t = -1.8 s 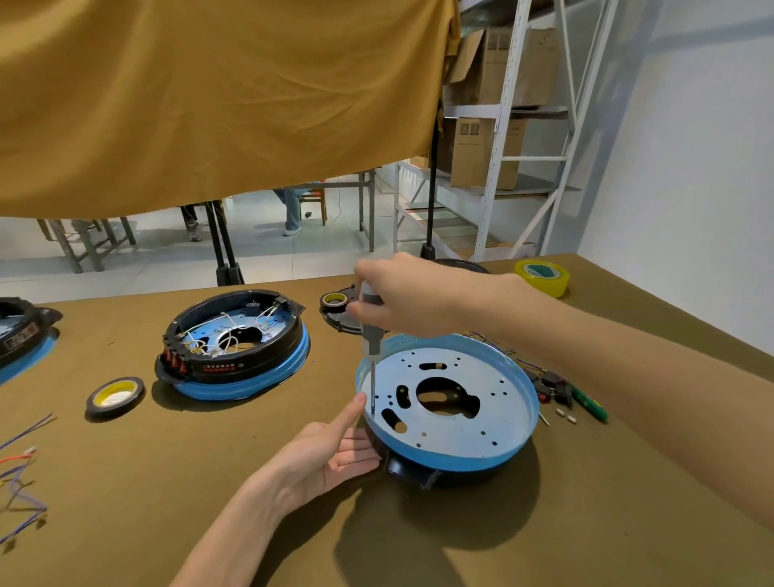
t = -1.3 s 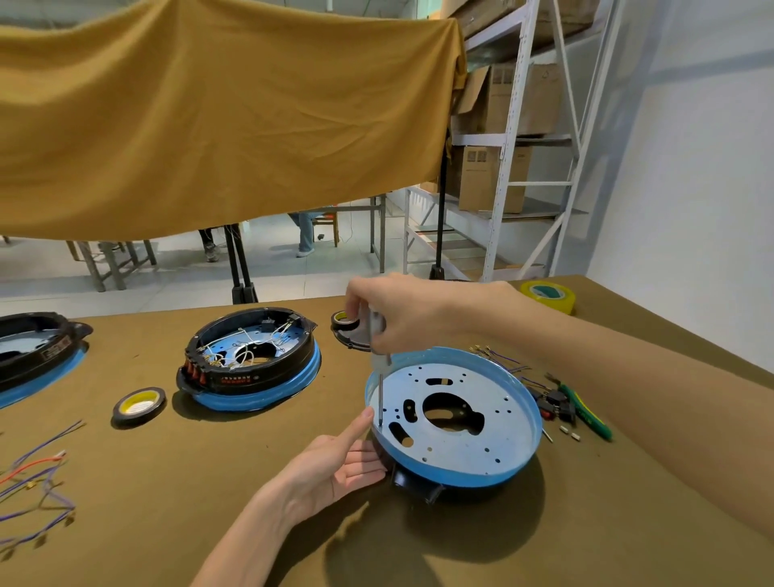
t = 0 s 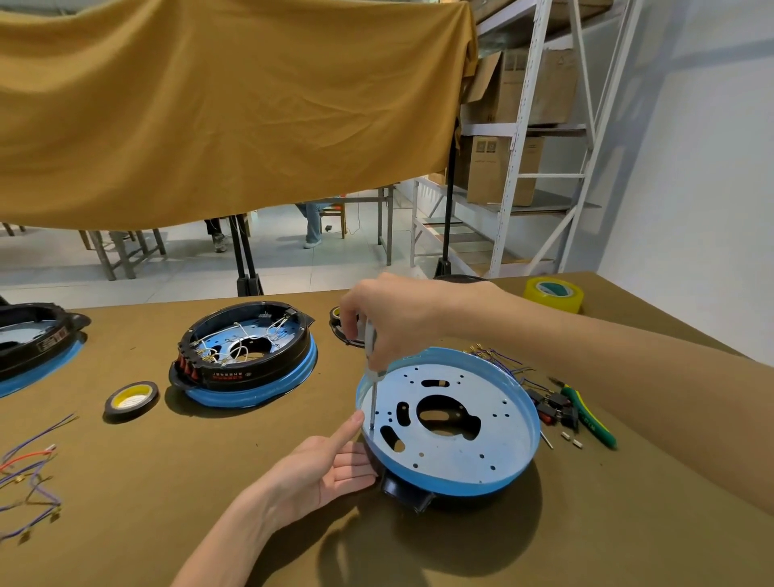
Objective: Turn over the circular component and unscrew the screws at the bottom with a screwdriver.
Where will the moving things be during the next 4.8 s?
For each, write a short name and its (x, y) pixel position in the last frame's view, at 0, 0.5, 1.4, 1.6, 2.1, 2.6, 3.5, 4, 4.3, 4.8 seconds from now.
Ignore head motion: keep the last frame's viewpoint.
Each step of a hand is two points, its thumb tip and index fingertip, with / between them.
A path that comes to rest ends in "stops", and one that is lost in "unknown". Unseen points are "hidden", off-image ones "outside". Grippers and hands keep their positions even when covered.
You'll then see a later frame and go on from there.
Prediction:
right hand: (362, 369)/(354, 333) (330, 345)/(361, 322) (353, 332)/(377, 327) (348, 359)/(357, 322) (342, 329)/(384, 319) (362, 355)/(345, 332) (344, 332)/(372, 310) (357, 335)/(372, 325) (341, 327)/(377, 316) (346, 333)/(358, 321)

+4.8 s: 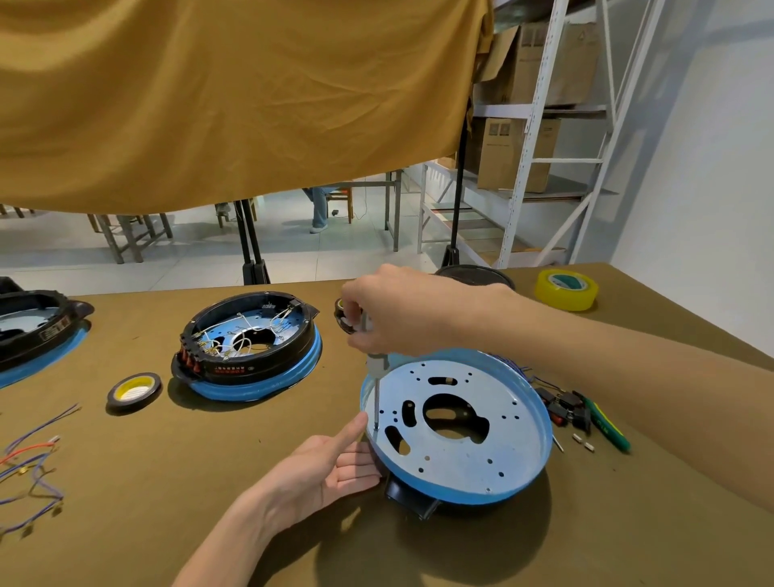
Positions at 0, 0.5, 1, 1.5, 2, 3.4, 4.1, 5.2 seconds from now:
blue and black circular housing: (456, 427) (455, 426) (455, 425) (455, 425) (452, 416) (448, 416) (427, 416) (437, 412)
gray-handled screwdriver: (377, 364) (377, 365) (391, 368) (385, 367) (436, 367) (390, 357) (522, 391) hidden
left hand: (377, 422)/(376, 450) (374, 420)/(377, 450) (366, 418)/(376, 452) (357, 454)/(377, 454) (360, 442)/(376, 443) (357, 423)/(374, 418) (340, 396)/(343, 423) (344, 422)/(356, 418)
right hand: (350, 333)/(364, 321) (371, 363)/(353, 330) (360, 341)/(394, 325) (381, 345)/(366, 333) (438, 367)/(465, 356) (369, 384)/(398, 397) (519, 383)/(538, 412) (362, 468)/(354, 388)

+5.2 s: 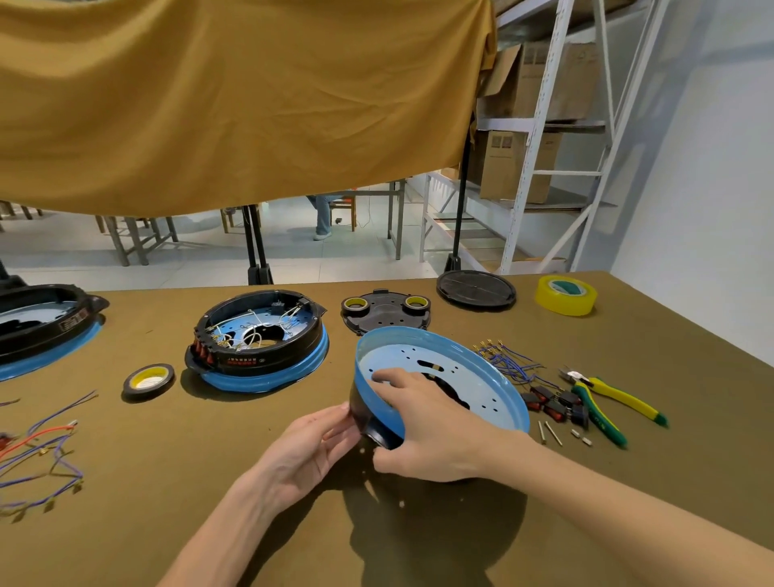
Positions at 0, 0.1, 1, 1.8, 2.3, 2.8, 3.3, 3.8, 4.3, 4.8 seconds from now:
blue and black circular housing: (441, 402) (441, 398) (426, 402) (422, 409) (419, 408) (419, 410) (431, 399) (439, 393) stops
small metal sleeve nut: hidden hidden (345, 383) (492, 415) (576, 433) hidden hidden hidden hidden hidden
left hand: (353, 410)/(363, 407) (355, 410)/(365, 406) (337, 385)/(345, 382) (359, 403)/(334, 367) (357, 405)/(345, 377) (354, 403)/(361, 391) (339, 393)/(355, 380) (354, 408)/(348, 385) (363, 391)/(380, 393) (360, 401)/(377, 401)
right hand: (370, 450)/(363, 377) (374, 449)/(366, 374) (343, 461)/(352, 397) (504, 371)/(498, 374) (581, 430)/(578, 427) (433, 413)/(438, 404) (358, 454)/(370, 400) (374, 411)/(372, 390) (380, 420)/(374, 386) (368, 392)/(360, 376)

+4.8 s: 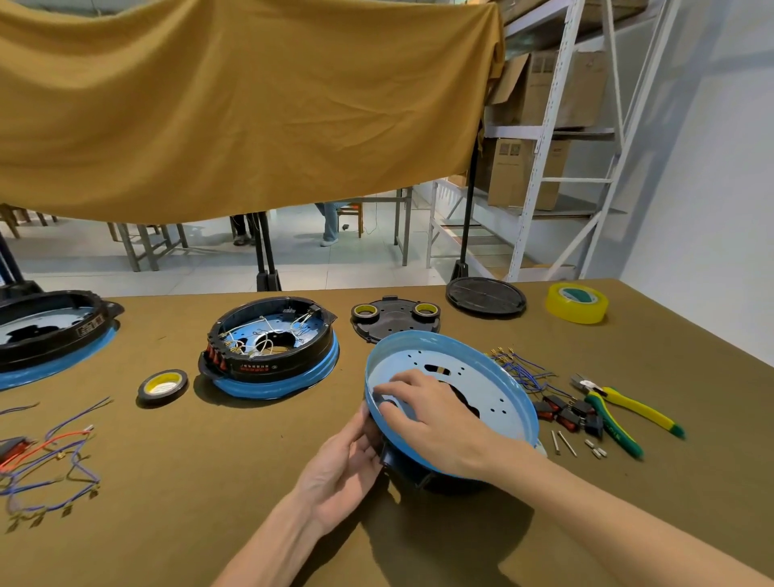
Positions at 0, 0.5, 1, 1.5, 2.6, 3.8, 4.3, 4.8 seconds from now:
blue and black circular housing: (450, 407) (446, 406) (453, 405) (454, 404) (456, 410) (456, 414) (448, 423) (443, 423)
left hand: (373, 409)/(389, 409) (361, 413)/(374, 423) (373, 403)/(393, 406) (372, 410)/(385, 403) (379, 401)/(392, 385) (367, 397)/(389, 409) (369, 407)/(390, 416) (367, 406)/(386, 418)
right hand: (381, 400)/(372, 384) (365, 433)/(370, 379) (377, 425)/(386, 365) (374, 416)/(379, 388) (385, 380)/(393, 384) (375, 393)/(377, 392) (371, 408)/(384, 410) (430, 369)/(432, 370)

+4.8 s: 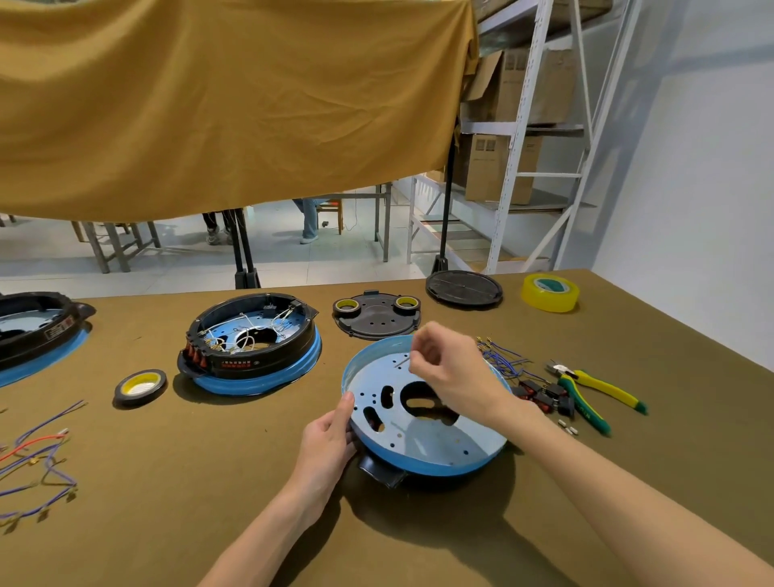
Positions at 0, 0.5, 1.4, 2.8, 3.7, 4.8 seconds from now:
gray-handled screwdriver: (519, 434) (519, 434) (517, 435) (434, 379) (405, 343) (385, 341)
long silver screw: (400, 362) (556, 405) hidden (549, 419) stops
left hand: (352, 396)/(370, 408) (353, 404)/(358, 397) (393, 429)/(393, 407) (366, 428)/(369, 411) (354, 380)/(355, 356) (365, 394)/(357, 368)
right hand: (412, 358)/(414, 358) (554, 427)/(558, 431) (516, 401)/(509, 402) (438, 378)/(440, 374) (404, 305)/(410, 319) (365, 308)/(381, 318)

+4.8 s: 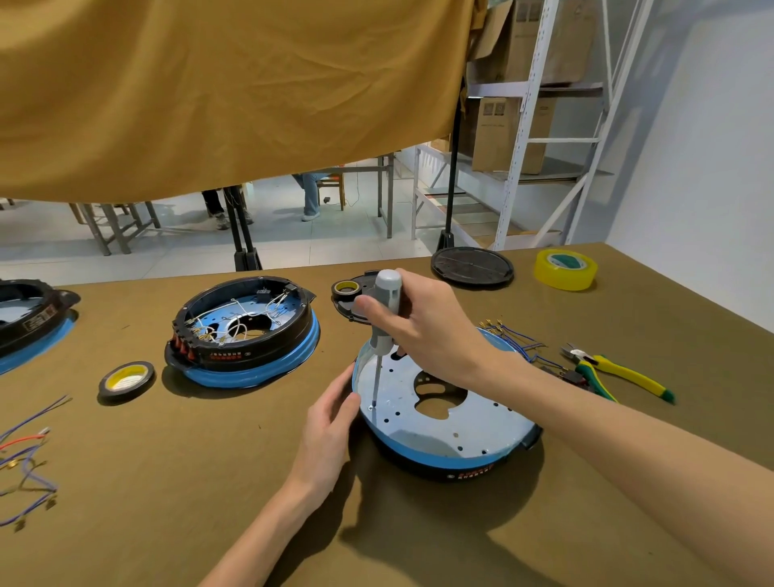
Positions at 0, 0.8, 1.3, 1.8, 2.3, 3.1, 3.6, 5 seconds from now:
blue and black circular housing: (444, 401) (444, 401) (444, 402) (443, 400) (456, 410) (429, 392) (453, 325) (451, 392)
gray-handled screwdriver: (382, 336) (381, 336) (384, 336) (356, 342) (367, 337) (451, 273) (533, 304) (461, 310)
left hand: (363, 388)/(355, 359) (360, 391)/(353, 359) (362, 390)/(353, 359) (354, 391)/(357, 391) (372, 401)/(376, 382) (348, 342)/(350, 351) (471, 381)/(423, 294) (371, 344)/(389, 353)
right hand: (360, 296)/(379, 307) (365, 294)/(380, 303) (369, 296)/(384, 305) (316, 309)/(349, 308) (323, 292)/(384, 307) (477, 265)/(463, 275) (496, 302)/(480, 314) (457, 327)/(476, 317)

